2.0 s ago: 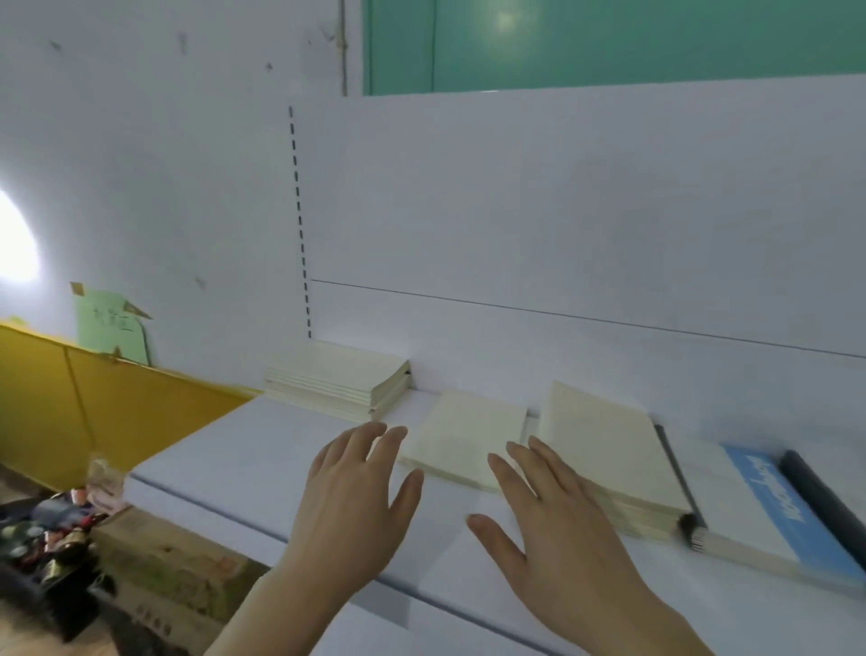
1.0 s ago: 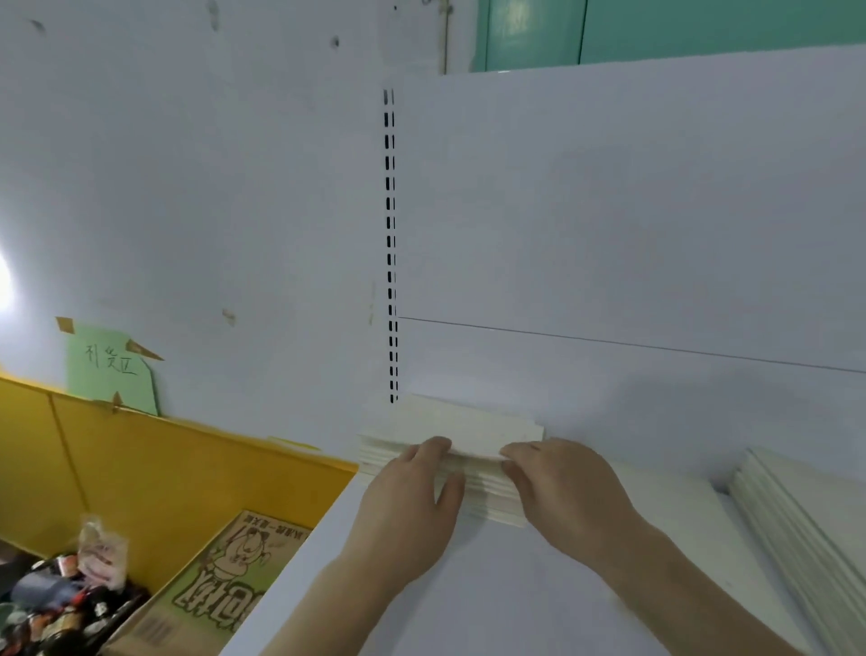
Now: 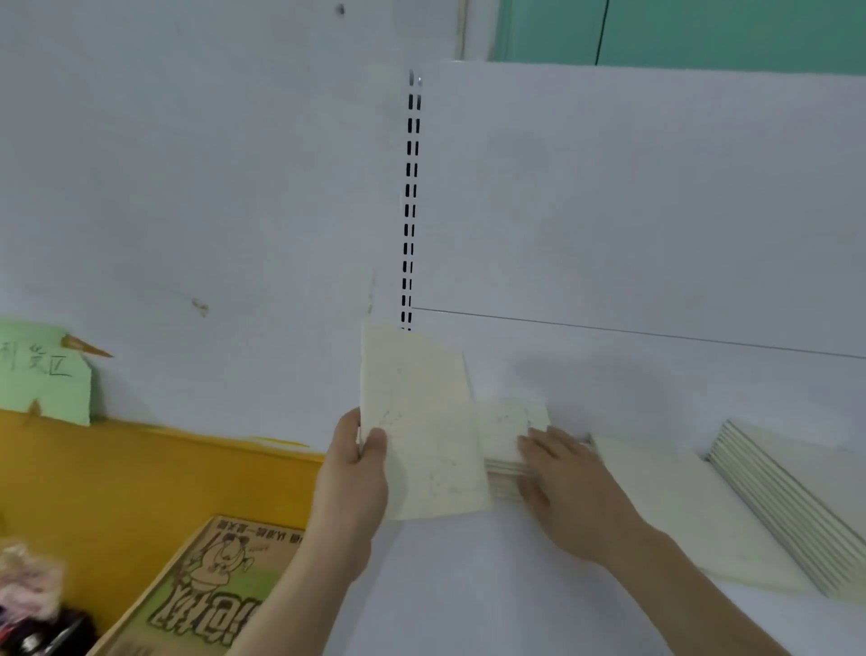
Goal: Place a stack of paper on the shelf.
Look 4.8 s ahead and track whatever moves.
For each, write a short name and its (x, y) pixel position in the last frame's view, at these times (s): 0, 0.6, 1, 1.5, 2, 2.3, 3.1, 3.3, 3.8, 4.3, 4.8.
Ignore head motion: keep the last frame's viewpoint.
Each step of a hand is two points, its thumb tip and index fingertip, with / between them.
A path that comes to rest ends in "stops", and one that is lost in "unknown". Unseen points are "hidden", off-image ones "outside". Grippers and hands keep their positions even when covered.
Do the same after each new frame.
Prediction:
cream patterned paper booklet: (422, 422) (451, 415) (508, 400) hidden hidden hidden hidden hidden hidden hidden hidden
cream patterned paper booklet: (506, 427) (491, 388) (567, 426) (713, 477) (704, 502) (706, 503) (704, 501) (711, 498) (705, 505) stops
cream patterned paper booklet: hidden hidden (450, 430) (450, 430) (450, 430) (450, 430) (450, 430) (450, 430) (450, 430) (473, 428) (439, 413)
left hand: (372, 423)/(389, 406) (431, 415)/(441, 384) (558, 448)/(548, 415) (645, 463)/(654, 429) (636, 487)/(616, 496) (702, 515)/(634, 454) (687, 564)/(639, 473) (698, 564)/(641, 472) (523, 480)/(492, 432) (467, 440)/(447, 406) (397, 418)/(416, 410)
right hand: (526, 475)/(526, 437) (523, 443)/(527, 421) (540, 543)/(553, 460) (757, 576)/(772, 478) (771, 586)/(750, 525) (761, 576)/(747, 522) (767, 571)/(738, 516) (758, 548)/(726, 481) (582, 483)/(573, 432) (544, 448)/(540, 456) (512, 470)/(527, 431)

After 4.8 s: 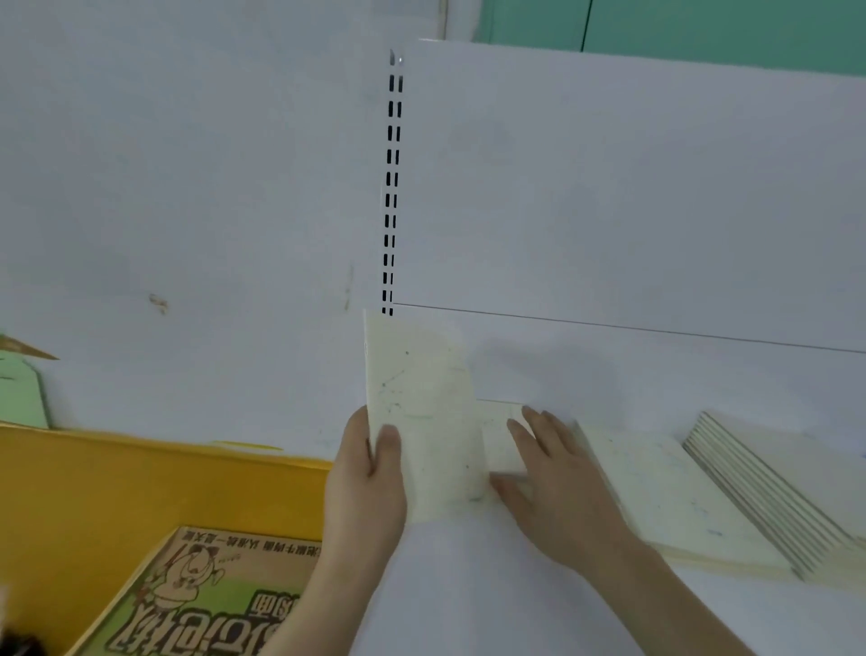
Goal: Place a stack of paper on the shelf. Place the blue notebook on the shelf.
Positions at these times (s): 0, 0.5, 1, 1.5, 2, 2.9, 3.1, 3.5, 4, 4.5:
cream patterned paper booklet: (424, 413) (414, 404) (445, 381) (508, 381) hidden hidden hidden hidden hidden hidden
cream patterned paper booklet: (498, 433) (510, 426) (500, 396) (602, 436) (708, 475) (682, 486) (680, 485) (688, 484) stops
white notebook with blue stripe: hidden hidden (434, 435) (434, 435) (434, 435) (434, 435) (434, 435) (434, 435) (434, 435) (469, 429)
left hand: (384, 422)/(405, 413) (357, 414)/(362, 378) (466, 419)/(478, 391) (543, 438)/(547, 399) (643, 456)/(641, 423) (698, 557)/(634, 472) (696, 557)/(628, 470) (696, 560)/(636, 454) (514, 476)/(474, 424) (463, 458)/(456, 423)
right hand: (503, 471)/(516, 430) (544, 413)/(548, 427) (484, 497)/(496, 444) (610, 557)/(663, 444) (754, 581)/(760, 460) (746, 570)/(724, 509) (745, 572)/(718, 505) (751, 560)/(714, 489) (592, 478)/(570, 430) (530, 456)/(528, 467)

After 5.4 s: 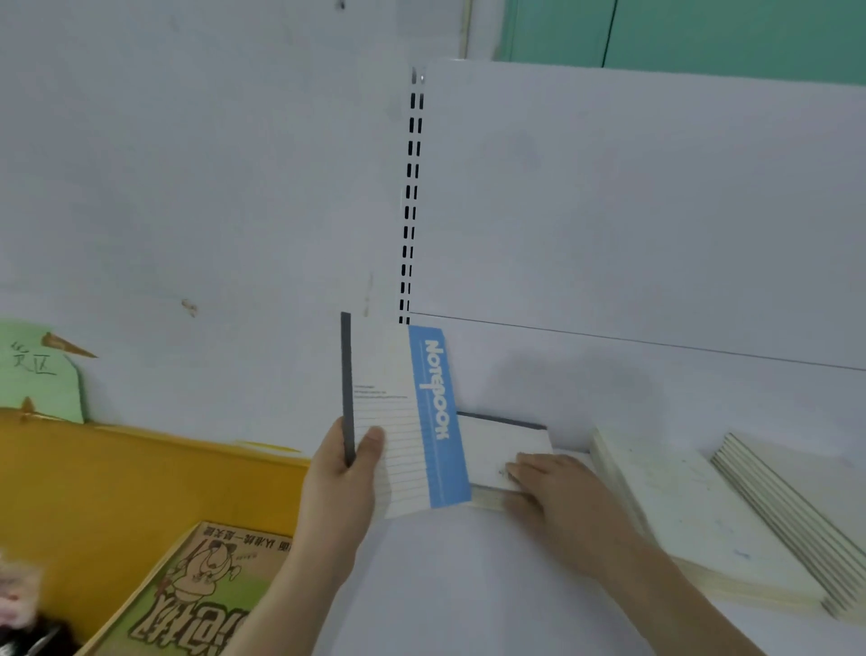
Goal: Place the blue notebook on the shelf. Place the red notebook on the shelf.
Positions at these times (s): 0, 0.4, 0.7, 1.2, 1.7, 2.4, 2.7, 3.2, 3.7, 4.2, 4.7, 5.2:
white notebook with blue stripe: (403, 417) (379, 395) (398, 403) (546, 434) hidden hidden hidden hidden hidden hidden hidden hidden
white notebook with blue stripe: (498, 449) (505, 398) (494, 397) (572, 470) outside outside outside outside outside outside stops
left hand: (374, 423)/(386, 417) (344, 408)/(360, 401) (389, 405)/(406, 403) (545, 468)/(558, 445) outside outside outside outside outside outside outside outside/(640, 588)
right hand: (511, 488)/(506, 468) (573, 399)/(570, 419) (573, 417)/(559, 432) (665, 508)/(651, 502) outside outside outside outside outside outside outside outside/(773, 594)

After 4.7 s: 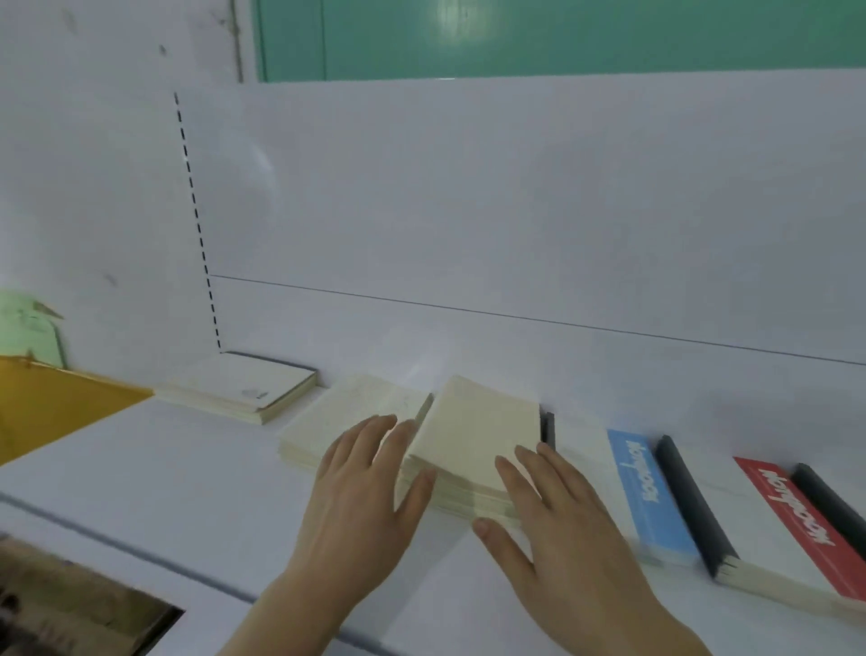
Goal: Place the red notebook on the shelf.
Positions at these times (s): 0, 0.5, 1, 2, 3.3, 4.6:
white notebook with red stripe: (241, 379) (241, 379) (241, 379) (251, 330) (201, 334) hidden
white notebook with red stripe: hidden hidden hidden (169, 367) (209, 301) (249, 359)
left hand: (428, 468)/(411, 427) (147, 469)/(156, 422) (170, 406)/(175, 373) (162, 338)/(159, 310) (115, 321)/(123, 315) (214, 367)/(233, 330)
right hand: (483, 512)/(504, 479) (164, 490)/(229, 430) (213, 402)/(245, 369) (199, 327)/(202, 342) (233, 310)/(240, 317) (270, 427)/(316, 388)

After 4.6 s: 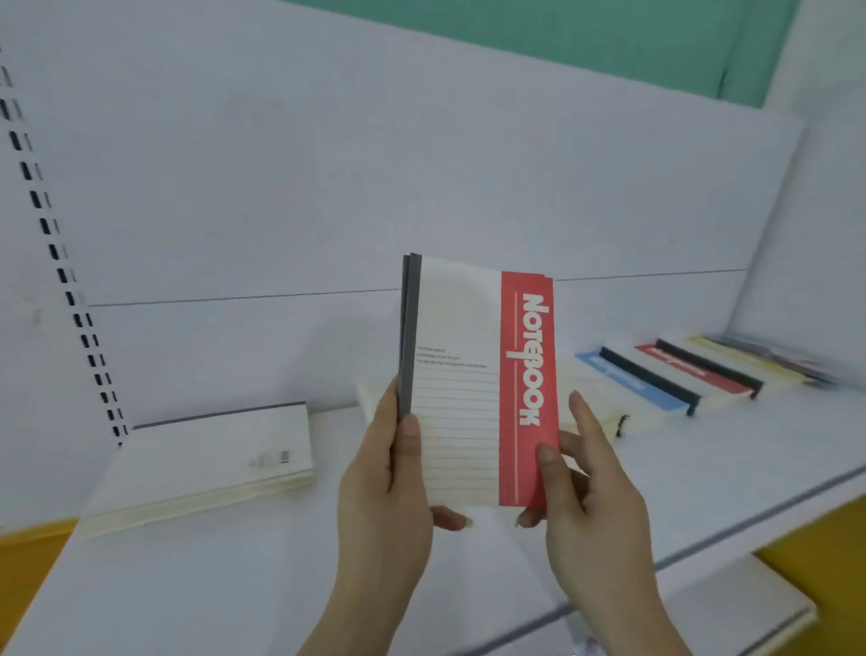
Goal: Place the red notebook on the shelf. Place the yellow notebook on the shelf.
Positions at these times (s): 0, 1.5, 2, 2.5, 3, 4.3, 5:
white notebook with red stripe: (480, 383) (703, 370) (690, 370) (681, 371) stops
white notebook with yellow stripe: (206, 456) (206, 456) (206, 456) (206, 456) (206, 456) (206, 456) (227, 377)
left hand: (408, 413)/(411, 360) (719, 396)/(679, 391) (712, 397)/(678, 389) (728, 377)/(680, 352) (700, 422)/(654, 418) (227, 487)/(173, 441) (125, 415)/(25, 385)
right hand: (544, 441)/(566, 384) (772, 391)/(717, 364) (750, 393)/(704, 368) (758, 375)/(705, 347) (776, 423)/(679, 387) (266, 480)/(267, 428) (284, 376)/(271, 380)

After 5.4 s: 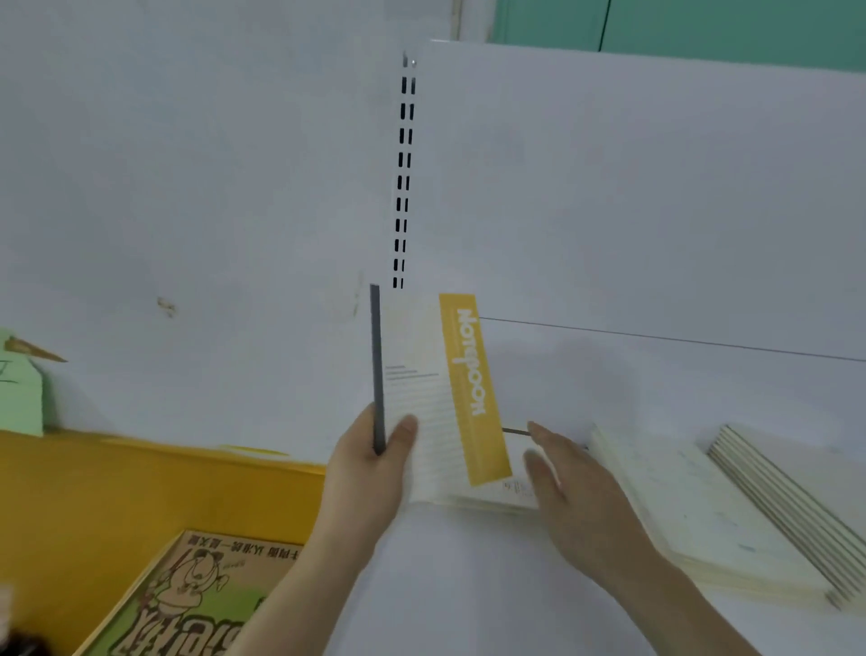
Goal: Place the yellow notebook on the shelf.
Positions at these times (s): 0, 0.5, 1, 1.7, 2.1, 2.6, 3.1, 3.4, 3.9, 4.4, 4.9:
white notebook with yellow stripe: (436, 395) (359, 382) (427, 395) hidden hidden hidden hidden hidden hidden hidden hidden
white notebook with yellow stripe: (511, 471) (513, 437) (518, 417) (859, 533) outside outside outside outside outside outside outside
left hand: (408, 414)/(419, 403) (322, 393)/(333, 386) (442, 408)/(445, 400) (740, 546)/(730, 479) outside outside outside outside outside outside outside
right hand: (526, 453)/(524, 426) (573, 431)/(558, 425) (580, 438)/(565, 458) outside outside outside outside outside outside outside outside

